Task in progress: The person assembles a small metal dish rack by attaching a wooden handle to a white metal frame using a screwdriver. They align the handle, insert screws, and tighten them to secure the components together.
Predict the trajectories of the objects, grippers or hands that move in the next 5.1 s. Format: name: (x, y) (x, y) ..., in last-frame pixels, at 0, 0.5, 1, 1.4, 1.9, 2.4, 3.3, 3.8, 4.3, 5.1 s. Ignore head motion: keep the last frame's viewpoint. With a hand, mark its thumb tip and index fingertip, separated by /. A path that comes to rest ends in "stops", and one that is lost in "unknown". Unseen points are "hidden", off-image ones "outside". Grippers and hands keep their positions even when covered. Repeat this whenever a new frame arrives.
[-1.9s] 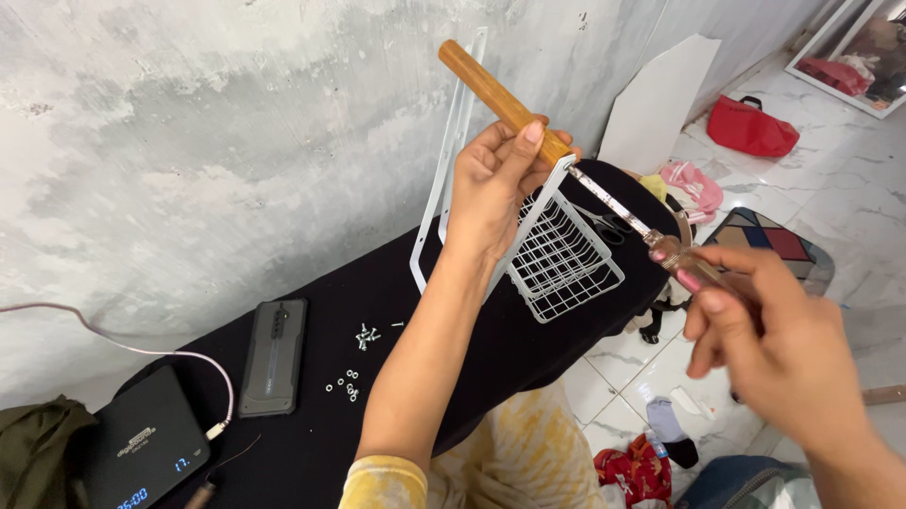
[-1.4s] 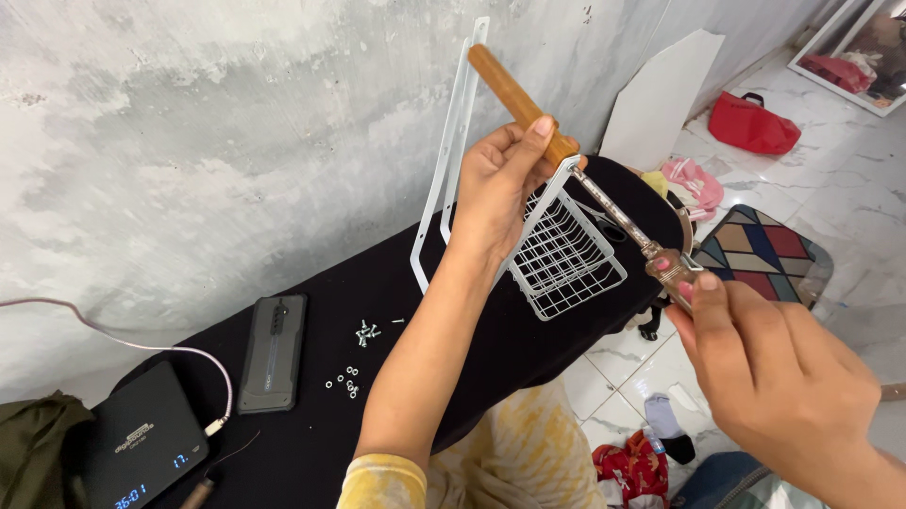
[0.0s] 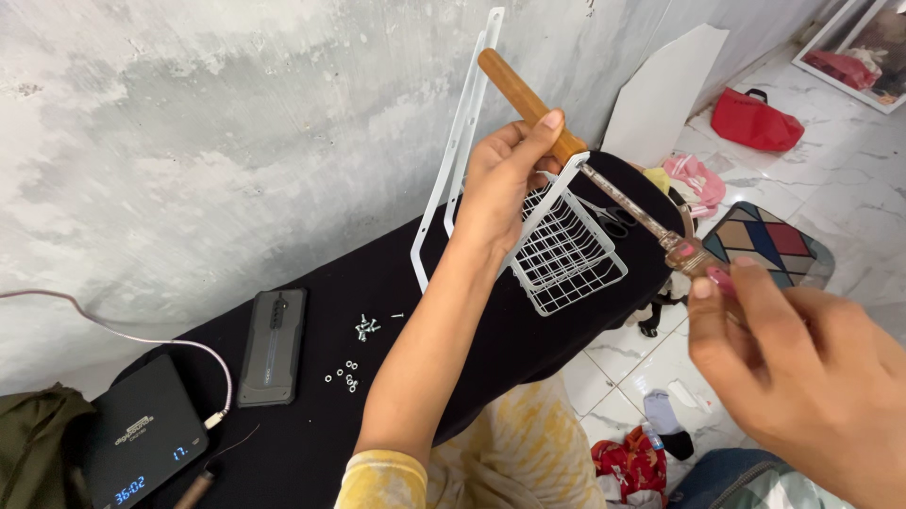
white metal frame with wooden handle: (531, 106) (523, 99) (525, 93) (516, 89) (510, 87) (514, 87) (513, 89) (508, 91) (514, 86) (497, 97)
pink-handled screwdriver: (679, 247) (663, 243) (670, 240) (656, 240) (667, 231) (671, 226) (671, 228) (660, 231) (672, 234) (644, 207)
left hand: (555, 117)/(558, 143) (554, 113)/(563, 128) (553, 111)/(562, 125) (543, 109)/(553, 116) (547, 108)/(554, 118) (547, 110)/(555, 118) (548, 111)/(558, 119) (546, 109)/(554, 119) (550, 114)/(562, 114) (545, 116)/(557, 112)
right hand: (729, 307)/(708, 282) (705, 290)/(689, 281) (686, 303)/(729, 265) (667, 295)/(703, 266) (696, 290)/(722, 249) (718, 264)/(721, 244) (721, 250)/(708, 237) (675, 276)/(689, 237) (730, 245)/(704, 244) (649, 221)/(655, 208)

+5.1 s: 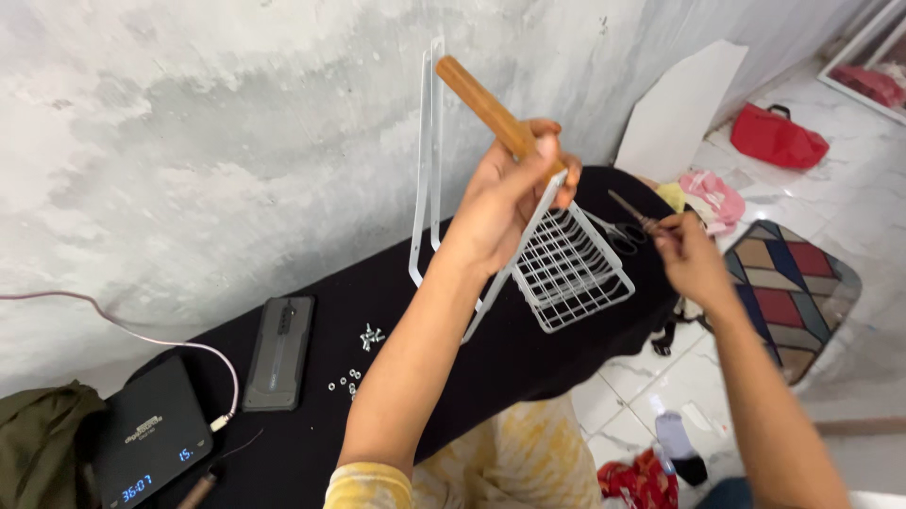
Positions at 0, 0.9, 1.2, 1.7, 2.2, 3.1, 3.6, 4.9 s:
white metal frame with wooden handle: (500, 119) (537, 104) (515, 93) (508, 95) (400, 92) (451, 81) (434, 70) (430, 103)
pink-handled screwdriver: (651, 225) (610, 219) stops
left hand: (546, 139)/(559, 134) (433, 182)/(411, 134) (353, 179)/(318, 141) (389, 212)/(415, 216) (411, 199)/(441, 175) (453, 206)/(464, 187) (453, 203)/(465, 183) (472, 206)/(467, 206)
right hand: (658, 239)/(664, 226) (511, 246)/(534, 232) (536, 205)/(549, 201) (515, 135)/(507, 136) (449, 252)/(438, 196) (486, 237)/(481, 237) (500, 226)/(493, 228) (488, 211)/(477, 184)

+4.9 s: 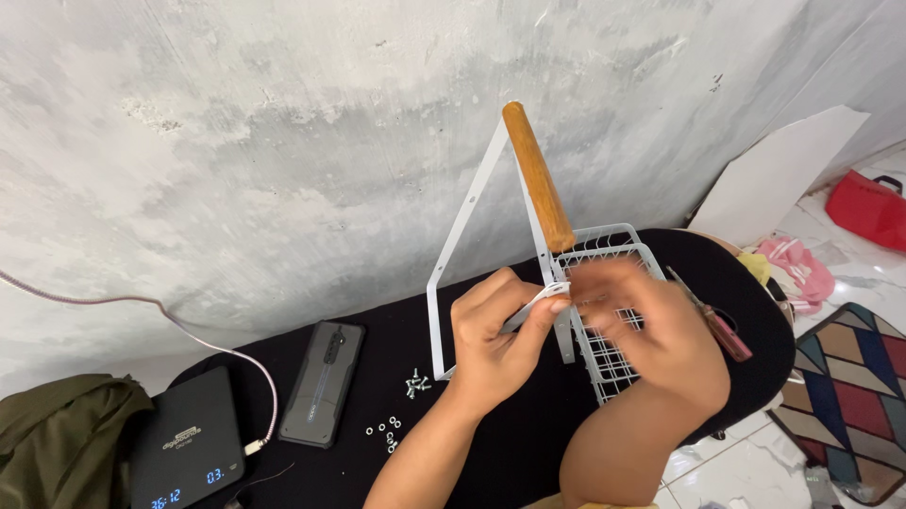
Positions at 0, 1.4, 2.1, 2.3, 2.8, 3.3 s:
white metal frame with wooden handle: (537, 177) (521, 165) (556, 164) (550, 176) stops
left hand: (565, 298)/(558, 296) (561, 270)/(558, 264) (579, 277)/(576, 271) (574, 272)/(571, 268) stops
right hand: (582, 307)/(572, 269) (588, 241)/(547, 202) (608, 237)/(576, 209) (611, 244)/(568, 226) (604, 249)/(567, 230) (599, 258)/(570, 229)

